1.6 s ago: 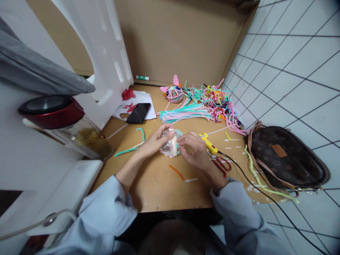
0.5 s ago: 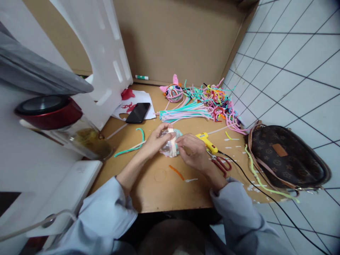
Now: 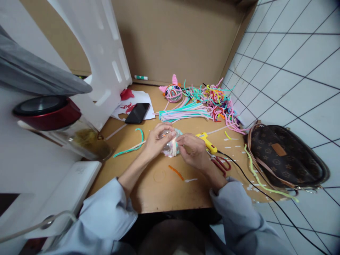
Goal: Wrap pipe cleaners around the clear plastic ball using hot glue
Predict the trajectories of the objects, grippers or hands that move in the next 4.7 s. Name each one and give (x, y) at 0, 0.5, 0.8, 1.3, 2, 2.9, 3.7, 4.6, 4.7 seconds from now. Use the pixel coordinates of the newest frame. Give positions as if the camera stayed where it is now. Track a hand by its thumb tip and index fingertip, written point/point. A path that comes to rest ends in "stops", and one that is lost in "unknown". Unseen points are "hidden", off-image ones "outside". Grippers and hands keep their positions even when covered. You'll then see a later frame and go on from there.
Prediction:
clear plastic ball partly wrapped in pipe cleaners: (171, 142) (171, 141) (173, 141) (173, 142) (172, 140) (164, 131) (172, 139) stops
yellow hot glue gun: (205, 140) (205, 140) (205, 140) (205, 140) (205, 140) (203, 132) (202, 126) stops
left hand: (176, 133)/(174, 134) (178, 154)/(178, 134) (177, 159)/(178, 133) (178, 155)/(179, 134) (176, 149)/(176, 131) (170, 135)/(161, 121) (177, 143)/(171, 128) (178, 146)/(172, 129) (178, 146)/(172, 129)
right hand: (182, 144)/(178, 149) (182, 144)/(178, 146) (183, 144)/(179, 146) (183, 144)/(179, 146) (184, 140)/(181, 139) (202, 137)/(206, 134) (200, 133)/(204, 130) (198, 134)/(201, 132) (198, 134)/(202, 132)

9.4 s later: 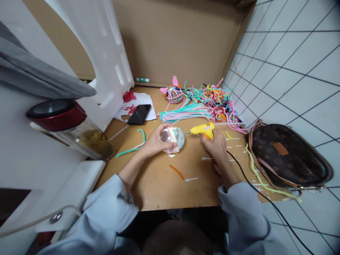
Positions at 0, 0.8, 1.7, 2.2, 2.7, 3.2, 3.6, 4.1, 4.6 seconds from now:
yellow hot glue gun: (204, 130) (208, 143) stops
left hand: (177, 145)/(172, 128) (179, 146)/(173, 129) (178, 146)/(174, 130) (178, 146)/(173, 130) (178, 146)/(174, 129) (177, 146)/(176, 129) (178, 144)/(177, 132) stops
right hand: (203, 136)/(206, 135) (188, 130)/(182, 129) (182, 137)/(177, 137) stops

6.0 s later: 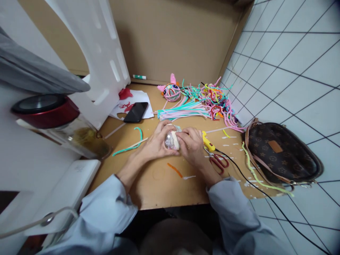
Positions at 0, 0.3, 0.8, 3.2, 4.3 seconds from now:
left hand: (180, 155)/(176, 130) (178, 153)/(176, 129) (178, 152)/(176, 129) (174, 147)/(176, 130) (173, 145)/(176, 131)
right hand: (180, 137)/(174, 136) (180, 137)/(174, 135) (180, 136)/(173, 133) (198, 105)/(198, 108) (193, 111)/(194, 108)

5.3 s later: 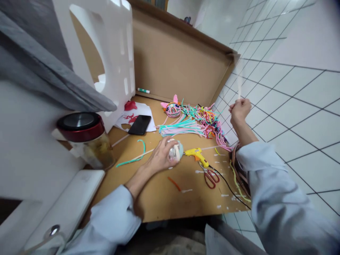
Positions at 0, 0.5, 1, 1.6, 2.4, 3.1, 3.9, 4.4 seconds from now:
clear plastic ball partly wrapped in pipe cleaners: (176, 150) (173, 151) (165, 145) (165, 144) (169, 147) stops
yellow hot glue gun: (197, 154) (197, 154) (197, 154) (195, 154) (194, 140) stops
long cream pipe cleaner: (240, 84) (212, 169) (196, 197) (181, 177) stops
left hand: (174, 160)/(177, 145) (175, 160)/(174, 143) (168, 150)/(166, 137) (167, 150)/(165, 136) (170, 154)/(169, 139) stops
right hand: (232, 97)/(230, 100) (194, 140)/(195, 142) (185, 164)/(180, 164) (194, 160)/(200, 157) (190, 145)/(193, 144) stops

